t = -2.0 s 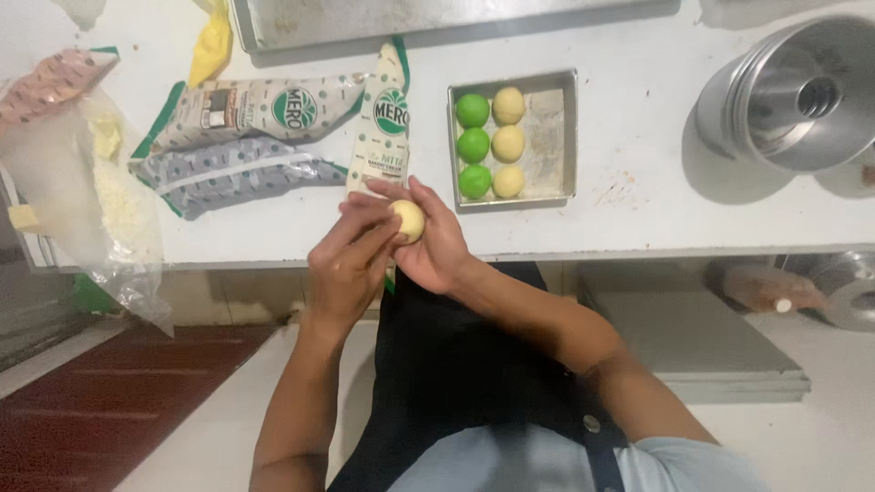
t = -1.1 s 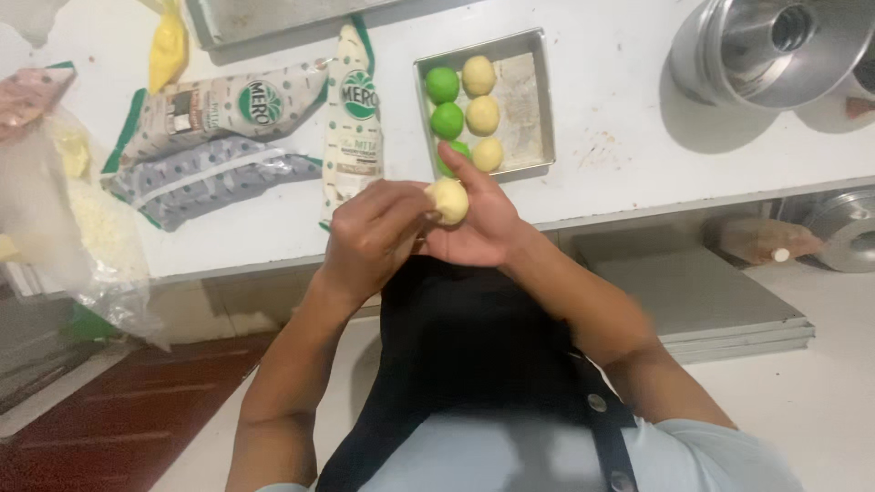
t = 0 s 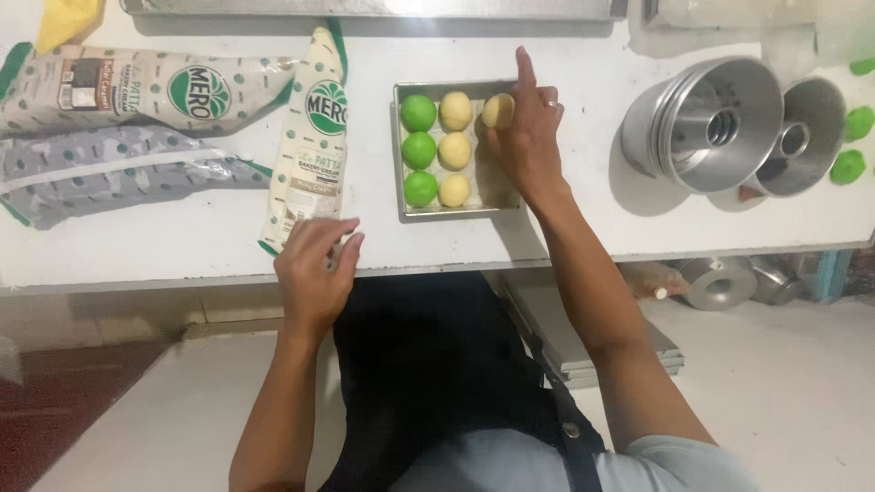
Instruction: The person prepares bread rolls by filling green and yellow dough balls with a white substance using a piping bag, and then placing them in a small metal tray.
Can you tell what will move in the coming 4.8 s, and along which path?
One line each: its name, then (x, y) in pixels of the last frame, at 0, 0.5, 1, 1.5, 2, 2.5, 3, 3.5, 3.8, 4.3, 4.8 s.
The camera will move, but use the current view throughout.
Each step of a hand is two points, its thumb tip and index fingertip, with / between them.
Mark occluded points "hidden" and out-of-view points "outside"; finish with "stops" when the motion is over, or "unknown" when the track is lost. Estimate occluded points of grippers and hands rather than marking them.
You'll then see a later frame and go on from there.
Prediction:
yellow dough ball: hidden hidden hidden hidden outside outside (424, 211) (272, 252) (189, 281) (201, 289) (279, 292)
translucent plastic cover sheet: (752, 16) (752, 16) (752, 16) (752, 16) outside (553, 25) (553, 25) (553, 25) (553, 25) hidden hidden
left hand: (358, 233)/(357, 224) (320, 236)/(318, 224) (338, 225)/(336, 219) (380, 195)/(378, 184) (363, 160)/(361, 150) (358, 168)/(355, 156) (432, 230)/(416, 193) (262, 284)/(221, 221) (172, 299)/(157, 239) (185, 290)/(192, 276) (280, 322)/(275, 310)
right hand: (500, 130)/(523, 56) (531, 111)/(501, 71) (474, 123)/(476, 121) (681, 8)/(633, 29) outside (687, 1)/outside (436, 224)/(410, 177) (291, 249)/(291, 231) (207, 285)/(217, 236) (229, 267)/(216, 265) (338, 270)/(284, 259)

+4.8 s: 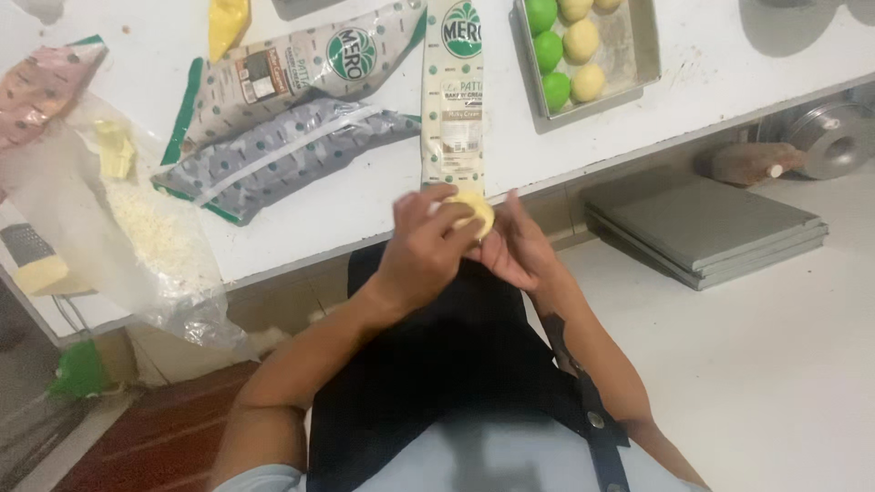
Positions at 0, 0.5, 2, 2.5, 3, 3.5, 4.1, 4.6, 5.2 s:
yellow dough ball: (470, 215) (477, 212) (587, 119) (570, 122) (560, 116) (565, 84) (536, 85) (277, 225) (195, 241)
cream-colored Mero piping bag: (457, 96) (457, 96) (521, 120) (522, 180) (520, 169) (492, 113) (458, 112) stops
left hand: (486, 235)/(479, 226) (476, 205)/(469, 186) (558, 133)/(522, 118) (546, 180)/(514, 154) (541, 167)/(515, 146) (521, 114)/(491, 86) (366, 132)/(355, 113) (172, 252)/(154, 249) (159, 274)/(152, 269)
right hand: (515, 182)/(453, 193) (479, 209)/(470, 188) (607, 106)/(593, 90) (590, 125)/(576, 97) (581, 119)/(566, 92) (592, 71)/(567, 56) (558, 72)/(540, 67) (279, 212)/(273, 201) (195, 228)/(192, 220)

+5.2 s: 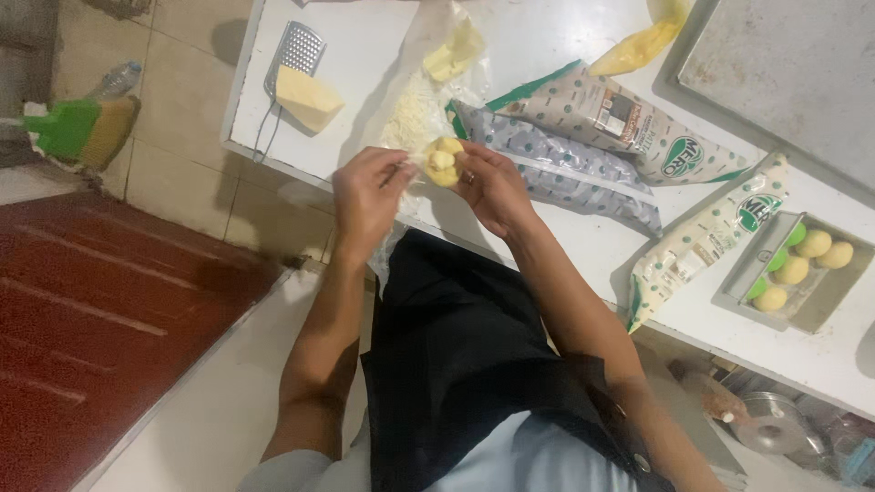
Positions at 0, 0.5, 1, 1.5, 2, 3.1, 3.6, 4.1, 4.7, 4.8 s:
yellow dough ball: (443, 161) (434, 161) (452, 171) (434, 177) (430, 199) (422, 203) (419, 219) (441, 222) (466, 244) (472, 246)
pinch of grated cheese: (410, 165) (428, 165) (448, 170) (434, 175) (425, 200) hidden hidden hidden hidden hidden
left hand: (412, 167)/(409, 158) (441, 186)/(431, 166) (405, 177)/(405, 188) (431, 183)/(431, 182) (399, 203)/(396, 175) (408, 214)/(407, 195) (413, 226)/(414, 217) (432, 231)/(437, 231) (464, 243)/(462, 232) (470, 245)/(472, 243)
right hand: (460, 155)/(449, 142) (434, 168)/(432, 148) (455, 170)/(454, 153) (432, 178)/(431, 156) (435, 201)/(431, 173) (424, 229)/(421, 176) (422, 223)/(427, 227) (443, 234)/(453, 179) (476, 240)/(508, 188) (477, 247)/(520, 188)

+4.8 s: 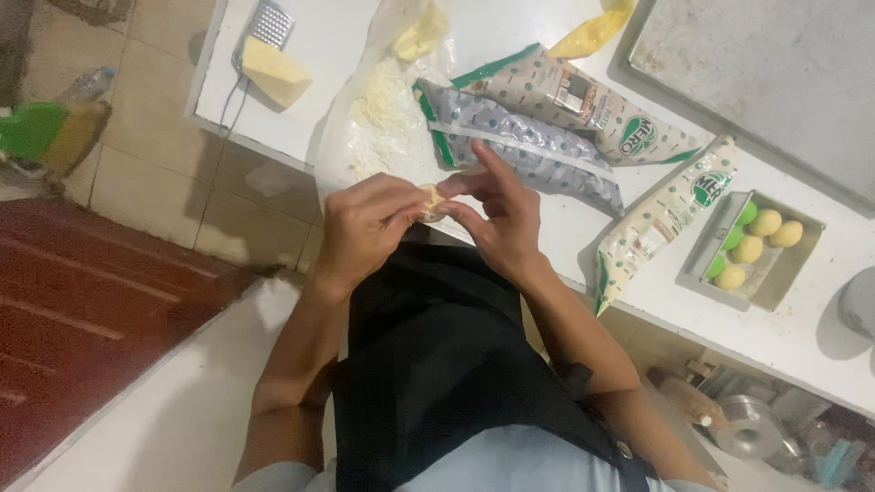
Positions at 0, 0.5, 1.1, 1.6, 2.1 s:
yellow dough ball: (432, 202) (509, 212) (603, 218) (699, 284) (727, 306)
left hand: (430, 201)/(433, 200) (499, 217)/(498, 214) (603, 228)/(602, 216) (713, 290)/(707, 287) (749, 314)/(744, 317)
right hand: (439, 207)/(476, 140) (560, 210)/(553, 126) (660, 213)/(624, 159) (733, 277)/(696, 224) (754, 302)/(700, 256)

